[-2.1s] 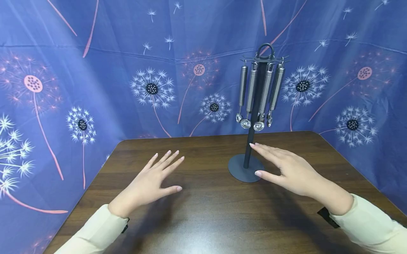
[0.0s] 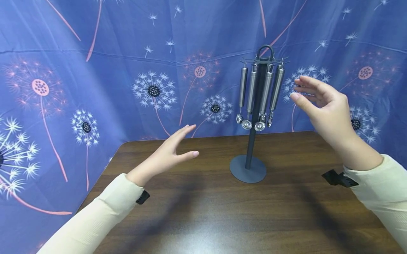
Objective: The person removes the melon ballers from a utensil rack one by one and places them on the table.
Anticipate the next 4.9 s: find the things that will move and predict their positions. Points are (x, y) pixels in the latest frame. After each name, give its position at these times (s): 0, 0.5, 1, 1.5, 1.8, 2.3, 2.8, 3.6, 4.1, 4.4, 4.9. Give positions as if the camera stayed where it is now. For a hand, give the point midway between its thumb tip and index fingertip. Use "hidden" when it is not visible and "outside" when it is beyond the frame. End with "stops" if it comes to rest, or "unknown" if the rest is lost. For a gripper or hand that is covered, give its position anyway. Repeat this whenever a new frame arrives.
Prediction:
right hand: (302, 86) (299, 72) (297, 62) (294, 59) (289, 58) stops

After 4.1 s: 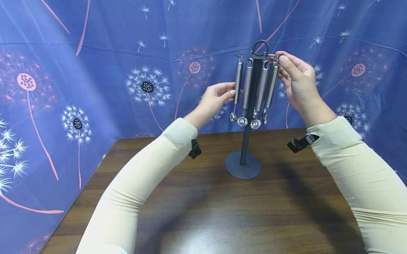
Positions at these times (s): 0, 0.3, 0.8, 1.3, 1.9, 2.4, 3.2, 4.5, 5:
steel melon baller: (237, 90) (237, 90) (234, 88) (230, 88) (218, 98) (213, 110) (209, 123) (209, 144) (207, 152)
left hand: (241, 86) (240, 87) (238, 86) (234, 85) (222, 96) (218, 107) (213, 120) (214, 142) (212, 150)

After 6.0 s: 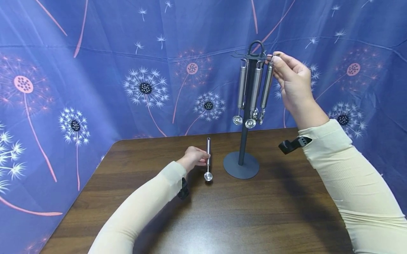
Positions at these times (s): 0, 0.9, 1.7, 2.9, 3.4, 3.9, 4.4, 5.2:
steel melon baller: (209, 159) (211, 167) stops
left hand: (213, 157) (214, 164) (215, 165) (215, 166) (215, 162) (214, 161) (214, 153) (221, 139)

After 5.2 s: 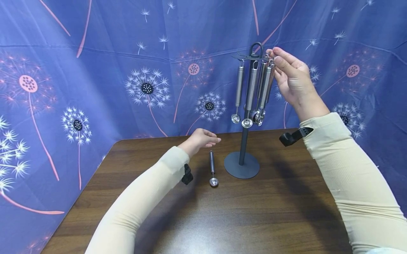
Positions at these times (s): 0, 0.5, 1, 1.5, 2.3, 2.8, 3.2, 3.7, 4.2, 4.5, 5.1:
steel melon baller: (238, 91) (238, 91) (238, 91) (239, 91) (238, 92) (236, 92) (234, 92) (228, 94) (214, 114) (204, 124) (197, 134)
left hand: (222, 139) (229, 117) (237, 98) (241, 88) (242, 90) (241, 91) (240, 90) (234, 93) (220, 112) (210, 122) (202, 132)

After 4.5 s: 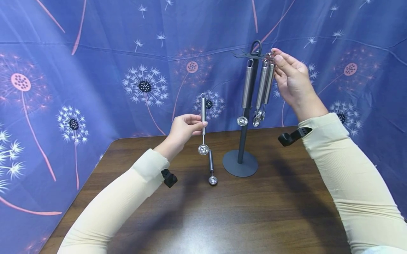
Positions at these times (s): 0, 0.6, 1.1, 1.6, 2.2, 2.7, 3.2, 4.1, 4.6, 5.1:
steel melon baller: (203, 123) (197, 133) (196, 149) (198, 156) (201, 165) (201, 167) (203, 168) stops
left hand: (209, 121) (201, 131) (200, 146) (202, 153) (205, 162) stops

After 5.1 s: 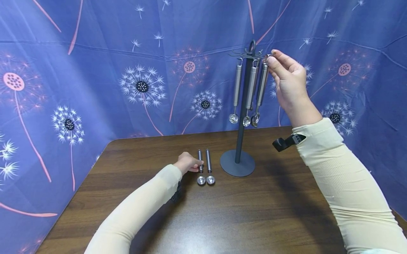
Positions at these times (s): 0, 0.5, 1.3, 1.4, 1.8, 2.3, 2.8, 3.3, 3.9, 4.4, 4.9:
steel melon baller: (237, 90) (237, 90) (237, 90) (237, 90) (237, 90) (237, 90) (237, 90) (236, 92) (234, 93) (228, 94) (220, 104)
left hand: (203, 163) (199, 161) (203, 132) (203, 131) (210, 122) (224, 111) (228, 91) (236, 88) (236, 90) (229, 91) (221, 100)

